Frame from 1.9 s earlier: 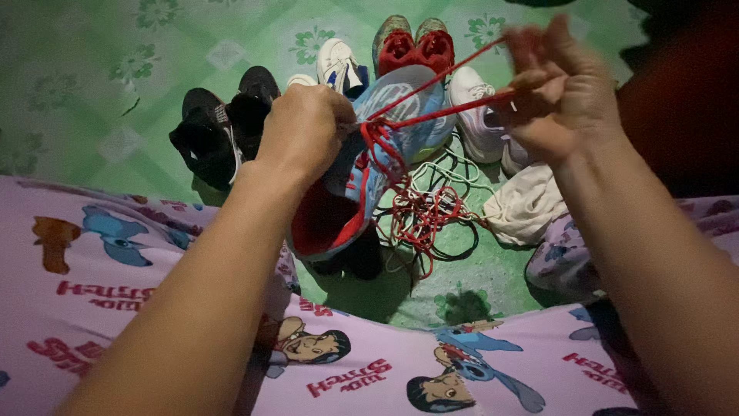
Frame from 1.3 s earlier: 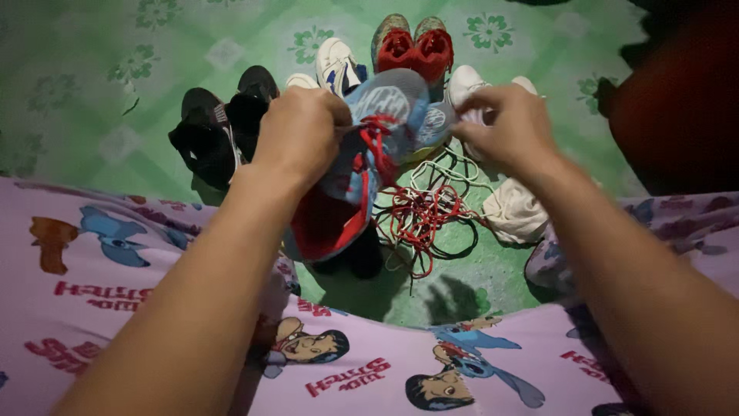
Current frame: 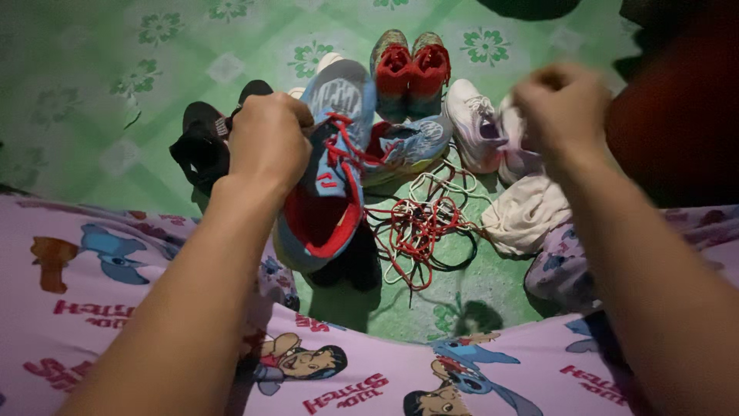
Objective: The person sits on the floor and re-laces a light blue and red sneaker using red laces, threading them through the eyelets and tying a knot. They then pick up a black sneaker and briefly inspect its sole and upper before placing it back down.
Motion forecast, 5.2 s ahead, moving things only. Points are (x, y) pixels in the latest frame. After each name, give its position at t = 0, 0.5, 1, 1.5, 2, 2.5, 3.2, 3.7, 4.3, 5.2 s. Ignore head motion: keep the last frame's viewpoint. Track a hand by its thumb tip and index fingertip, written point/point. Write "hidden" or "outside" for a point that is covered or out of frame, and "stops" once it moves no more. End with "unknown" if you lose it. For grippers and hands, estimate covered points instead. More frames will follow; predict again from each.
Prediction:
light blue and red sneaker: (328, 164) (383, 167) (384, 168) (384, 169) (381, 179) (374, 183) (338, 159) (323, 154) (363, 165) (357, 170)
red shoelace: (342, 144) (394, 147) (393, 151) (390, 149) (405, 149) (403, 151) (404, 135) (399, 131) (383, 135) (378, 142)
left hand: (295, 130)/(308, 116) (357, 143)/(371, 126) (359, 138)/(371, 126) (365, 138)/(376, 129) (364, 151)/(377, 138) (357, 147)/(372, 132) (302, 123)/(317, 107) (284, 120)/(301, 104) (333, 131)/(345, 113) (331, 136)/(345, 116)
right hand: (524, 84)/(523, 86) (404, 133)/(411, 112) (399, 147)/(408, 135) (395, 150)/(403, 132) (411, 140)/(411, 151) (414, 155)/(422, 151) (492, 151)/(492, 135) (499, 148)/(511, 149) (408, 152)/(400, 130) (408, 163)/(386, 141)

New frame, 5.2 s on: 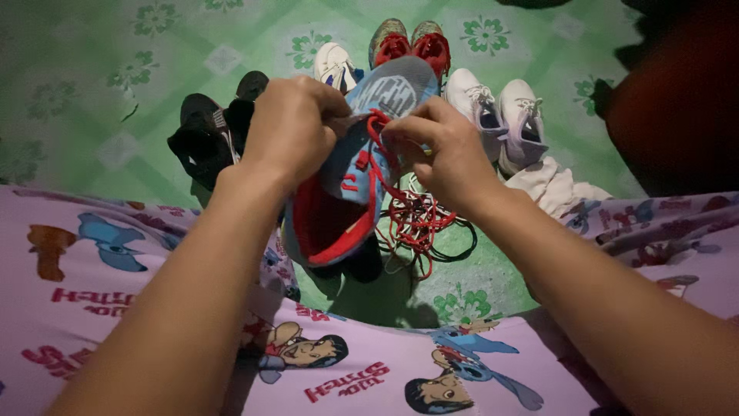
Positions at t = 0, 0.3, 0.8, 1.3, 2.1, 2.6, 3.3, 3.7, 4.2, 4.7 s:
light blue and red sneaker: (358, 162) (365, 163) (326, 138) (360, 154) (373, 167) (356, 162) (291, 132) (353, 146) (357, 159) (332, 148)
red shoelace: (379, 133) (388, 133) (377, 118) (378, 126) (396, 134) (396, 123) (358, 115) (386, 114) (392, 129) (356, 110)
left hand: (332, 126)/(346, 106) (351, 129)/(357, 109) (289, 99)/(304, 81) (332, 121)/(336, 103) (349, 131)/(365, 117) (327, 123)/(342, 107) (252, 92)/(260, 74) (315, 108)/(333, 92) (327, 121)/(343, 103) (296, 110)/(312, 93)
right hand: (409, 155)/(387, 132) (400, 148)/(409, 139) (497, 142)/(508, 133) (401, 149)/(411, 137) (403, 136)/(411, 124) (440, 100)/(438, 104) (505, 125)/(514, 121) (410, 117)/(413, 99) (414, 136)/(419, 128) (457, 145)/(460, 128)

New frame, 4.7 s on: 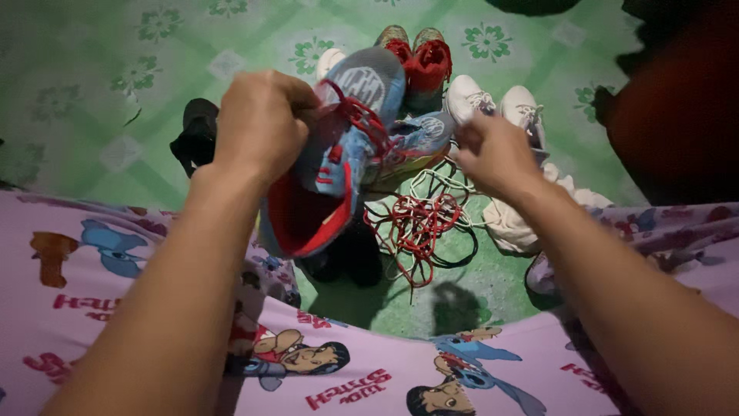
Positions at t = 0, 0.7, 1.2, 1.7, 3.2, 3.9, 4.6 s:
light blue and red sneaker: (333, 153) (358, 168) (312, 148) (346, 156) (380, 169) (364, 151) (308, 100)
red shoelace: (356, 116) (389, 134) (397, 125) (380, 124) hidden hidden hidden
left hand: (297, 115)/(313, 99) (326, 132)/(344, 115) (272, 106)/(283, 86) (311, 115)/(329, 98) (369, 149)/(356, 136) (345, 175)/(335, 165) (295, 117)/(287, 115)
right hand: (456, 149)/(459, 133) (420, 140)/(429, 134) (492, 163)/(502, 148) (411, 134)/(420, 115) (410, 186)/(405, 182) (391, 165)/(391, 155) (353, 266)/(361, 263)

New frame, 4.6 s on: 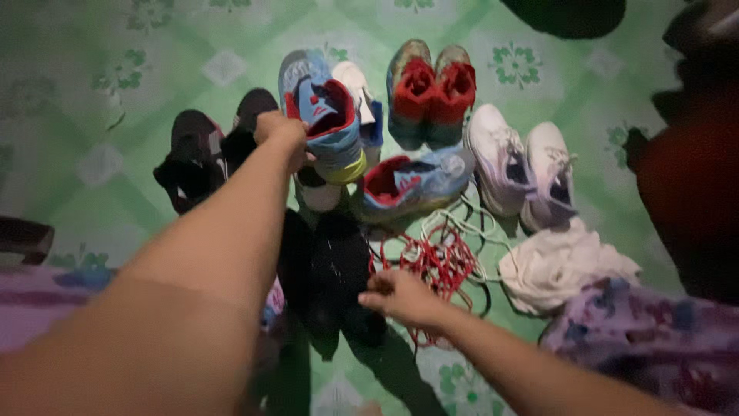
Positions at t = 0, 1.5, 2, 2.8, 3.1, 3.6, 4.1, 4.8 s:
all-black sneaker: (349, 275) (364, 288) (358, 257) (359, 256) (366, 235) (341, 222) (372, 213) (368, 225)
tangled pile of shoelaces: (436, 260) (436, 260) (436, 260) (436, 260) (448, 268) (434, 259) (449, 257) (454, 261)
left hand: (307, 124)/(298, 120) (344, 161)/(332, 146) (359, 279)/(351, 271) (373, 261)/(345, 254) (374, 222)/(357, 221) (337, 220)/(325, 225) (368, 213)/(362, 202) (364, 229)/(356, 207)
right hand: (361, 301)/(370, 294) (370, 328)/(368, 287) (380, 313)/(378, 284) (384, 286)/(385, 281) (409, 238)/(412, 247) (415, 294)/(414, 275) (389, 301)/(377, 276) (463, 268)/(455, 256)

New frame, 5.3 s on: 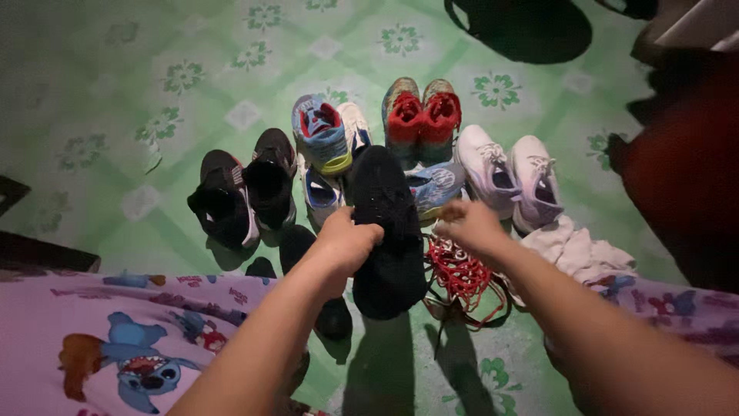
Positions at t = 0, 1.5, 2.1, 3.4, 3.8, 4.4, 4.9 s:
all-black sneaker: (386, 231) (388, 194) (380, 195) (382, 200) (381, 198) (357, 180) (387, 187)
left hand: (377, 236)/(371, 219) (365, 194)/(355, 138) (340, 193)/(348, 139) (350, 189)/(349, 142) (349, 188)/(342, 134) (321, 174)/(312, 127) (349, 187)/(347, 130)
right hand: (434, 232)/(437, 217) (406, 196)/(412, 159) (438, 163)/(448, 156) (399, 168)/(398, 168) (405, 177)/(408, 161) (481, 161)/(498, 139) (414, 181)/(431, 162)

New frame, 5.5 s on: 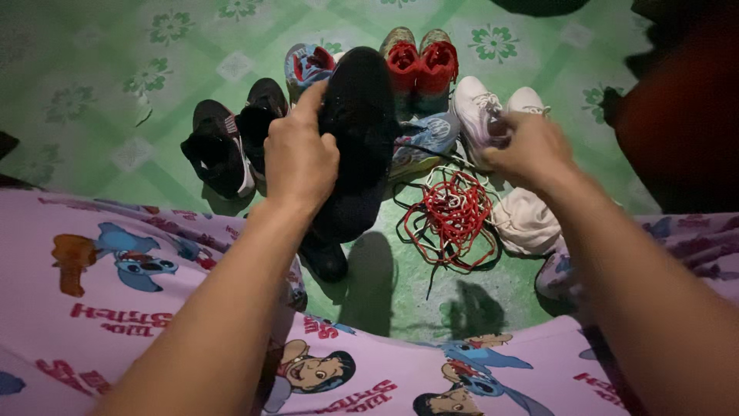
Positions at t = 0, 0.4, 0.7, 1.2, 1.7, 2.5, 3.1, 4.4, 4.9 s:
light blue and red sneaker: (306, 66) (306, 66) (306, 66) (306, 66) (306, 66) (306, 66) (306, 66) (339, 100) (352, 145)
light blue and red sneaker: (425, 143) (425, 143) (425, 143) (425, 143) (425, 143) (415, 147) (445, 165) stops
all-black sneaker: (356, 144) (389, 160) (373, 161) (329, 141) (328, 173) (334, 174) (329, 195) (329, 186) (333, 192)
left hand: (319, 136)/(322, 80) (363, 148)/(371, 91) (351, 148)/(353, 94) (293, 119)/(288, 64) (292, 139)/(299, 105) (298, 150)/(298, 111) (292, 167)/(294, 140) (292, 157)/(295, 139) (300, 162)/(303, 148)
right hand: (479, 152)/(492, 130) (403, 149)/(408, 125) (396, 152)/(398, 153) (443, 226)/(434, 214) (396, 211)/(403, 184) (389, 206)/(396, 190) (366, 153)/(372, 122) (384, 229)/(391, 214) (382, 236)/(389, 226)

